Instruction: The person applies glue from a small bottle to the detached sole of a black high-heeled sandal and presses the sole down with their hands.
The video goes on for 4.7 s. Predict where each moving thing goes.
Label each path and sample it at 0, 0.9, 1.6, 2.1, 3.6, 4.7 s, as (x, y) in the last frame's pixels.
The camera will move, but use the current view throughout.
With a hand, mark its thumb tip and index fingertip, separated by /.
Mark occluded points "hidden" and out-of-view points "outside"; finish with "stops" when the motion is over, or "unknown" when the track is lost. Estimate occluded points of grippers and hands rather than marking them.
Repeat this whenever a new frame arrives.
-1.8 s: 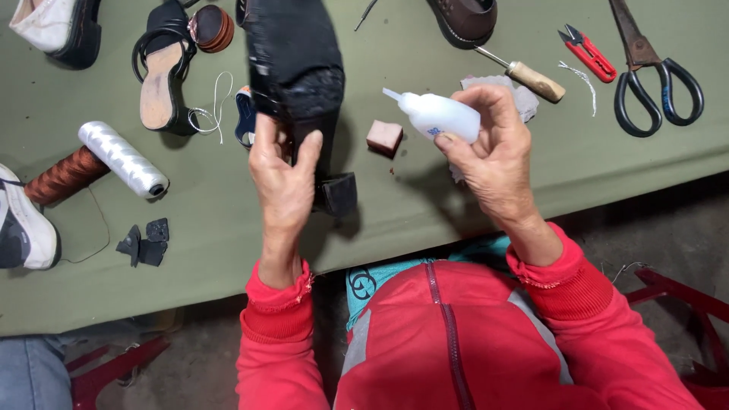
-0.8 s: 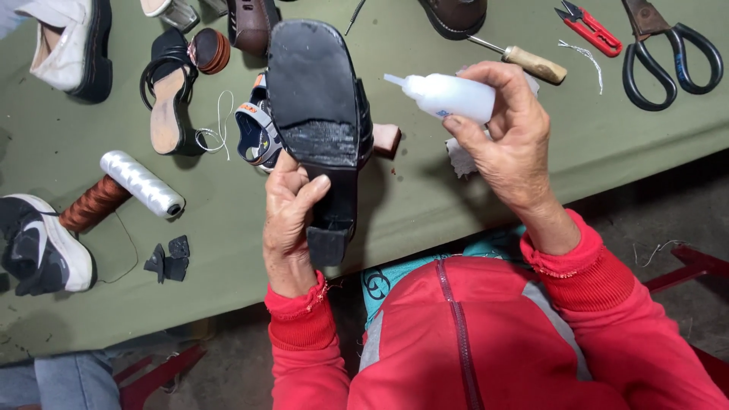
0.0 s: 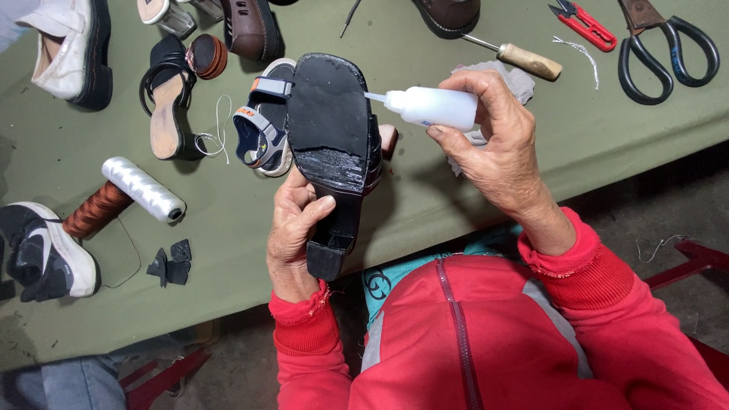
black high-heeled sandal: (333, 165) (338, 178) (350, 185) (352, 183) (346, 145) (330, 140)
small white glue bottle: (435, 107) (439, 102) (439, 101) (441, 100) (444, 93) (453, 83)
left hand: (333, 200)/(331, 153) (334, 211)/(333, 171) (338, 216)/(340, 180) (335, 212)/(342, 182) (329, 178)/(322, 159) (303, 171)/(309, 159)
right hand: (433, 126)/(447, 90) (438, 122)/(451, 83) (440, 120)/(448, 81) (441, 118)/(449, 80) (444, 110)/(448, 75) (454, 101)/(465, 61)

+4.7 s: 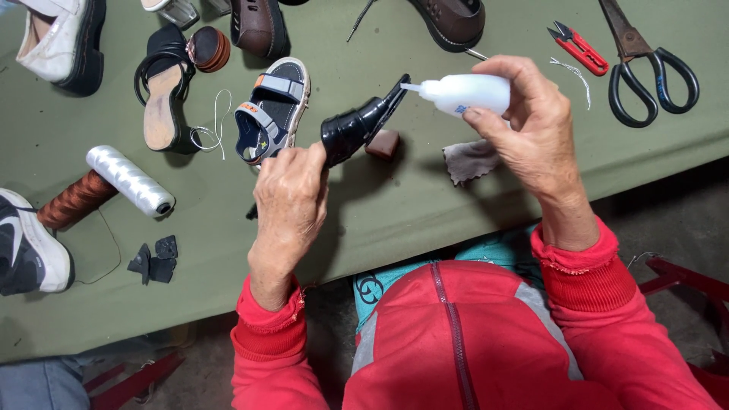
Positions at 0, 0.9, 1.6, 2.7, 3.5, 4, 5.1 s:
black high-heeled sandal: (339, 142) (306, 145) (319, 161) (328, 175) (321, 160) (319, 150) (327, 159)
small white glue bottle: (467, 95) (472, 107) (453, 110) (428, 125) (413, 134) (411, 134) hidden
left hand: (309, 172)/(318, 160) (285, 140)/(300, 143) (317, 190)/(312, 188) (331, 207)/(331, 173) (331, 193)/(329, 158) (328, 182)/(326, 148) (332, 184)/(332, 159)
right hand: (466, 112)/(479, 74) (469, 127)/(480, 84) (454, 127)/(468, 91) (430, 139)/(443, 107) (418, 149)/(427, 119) (416, 149)/(420, 119) outside

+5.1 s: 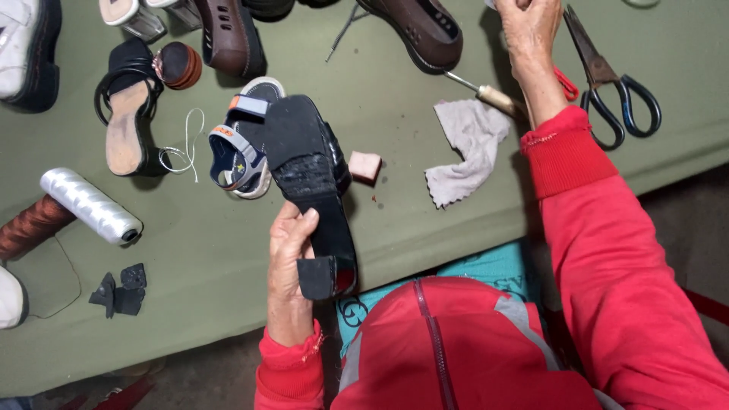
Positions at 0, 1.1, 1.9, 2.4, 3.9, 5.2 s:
black high-heeled sandal: (310, 188) (281, 201) (304, 214) (329, 218) (344, 211) (337, 189)
small pink sponge block: (364, 166) (364, 166) (371, 149) (374, 148) (411, 144) hidden
left hand: (315, 214)/(314, 186) (291, 225)/(284, 201) (312, 241)/(307, 207) (334, 249)/(332, 213) (330, 245)/(333, 241) (335, 223)/(334, 217)
right hand: outside/(523, 3) (442, 54)/(439, 64) (376, 159)/(369, 131) (398, 162)/(371, 130) (435, 145)/(404, 128) (352, 166)/(351, 175)

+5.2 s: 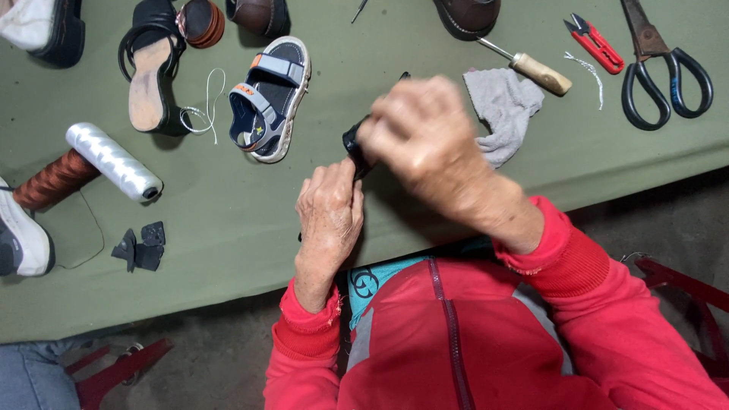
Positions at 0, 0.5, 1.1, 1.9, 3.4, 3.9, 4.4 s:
black high-heeled sandal: (355, 150) (359, 148) (363, 147) (364, 157) (352, 225) (342, 249) (334, 250)
small pink sponge block: hidden hidden (408, 98) (461, 62) (478, 163) (512, 201) (478, 214)
left hand: (351, 185)/(351, 179) (354, 183)/(351, 177) (349, 185)/(353, 167) (349, 192)/(337, 202) (349, 261)/(352, 222) (347, 284)/(350, 243) (336, 284)/(343, 246)
right hand: (375, 116)/(373, 126) (389, 112)/(383, 122) (424, 101)/(408, 80) (480, 77)/(450, 39) (489, 175)/(471, 135) (521, 212)/(510, 174) (493, 228)/(470, 188)

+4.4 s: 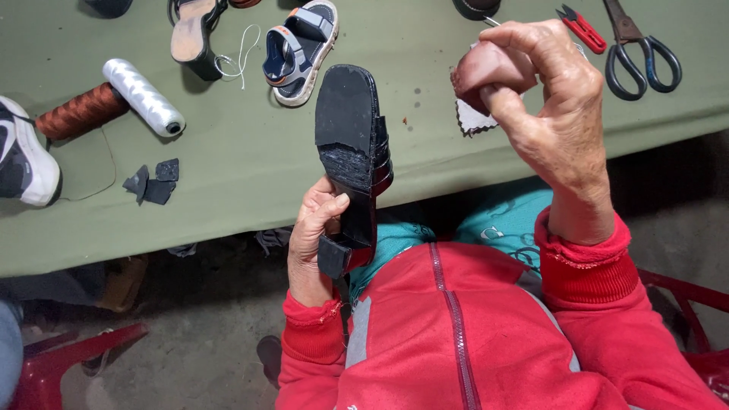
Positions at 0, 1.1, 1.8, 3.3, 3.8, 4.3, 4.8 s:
black high-heeled sandal: (350, 167) (348, 157) (362, 138) (371, 84) (365, 74) (366, 66) (363, 62)
small pink sponge block: (492, 74) (501, 77) (428, 74) (437, 8) (440, 9) (417, 40) (405, 60)
left hand: (349, 197)/(356, 169) (350, 182)/(356, 156) (360, 168)/(369, 148) (366, 109)/(371, 86) (367, 99)/(367, 75) (367, 87)/(367, 63) (361, 74)/(365, 55)
right hand: (503, 94)/(487, 41) (508, 91)/(497, 39) (446, 89)/(422, 47) (443, 22)/outside (442, 22)/outside (419, 50)/(413, 17) (411, 68)/(401, 36)

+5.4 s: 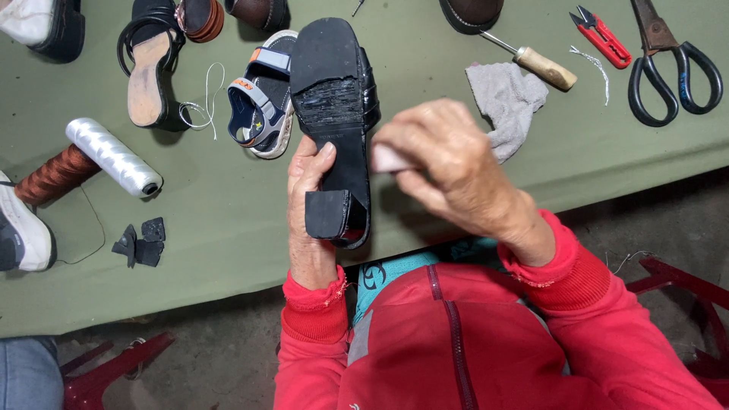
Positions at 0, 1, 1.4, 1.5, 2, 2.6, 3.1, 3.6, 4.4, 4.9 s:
black high-heeled sandal: (335, 128) (331, 121) (314, 117) (315, 119) (301, 117) (292, 119) (283, 119) (261, 113) (255, 113) (241, 120)
small pink sponge block: (392, 157) (397, 154) (400, 172) (386, 180) (378, 220) (392, 199) (409, 165) (411, 161) (352, 172) (365, 183)
left hand: (333, 148)/(334, 115) (329, 140)/(333, 107) (308, 129)/(312, 107) (306, 130)/(312, 114) (288, 126)/(299, 124) (282, 128)/(306, 106) (266, 136)/(298, 103) (269, 132)/(278, 106) (319, 135)/(285, 118) (289, 136)/(265, 117)
right hand: (399, 154)/(385, 134) (406, 160)/(388, 136) (410, 174)/(388, 151) (394, 184)/(372, 166) (389, 214)/(364, 204) (405, 198)/(379, 179) (423, 170)/(398, 146) (425, 165)/(406, 137) (347, 158)/(349, 156) (379, 170)/(365, 161)

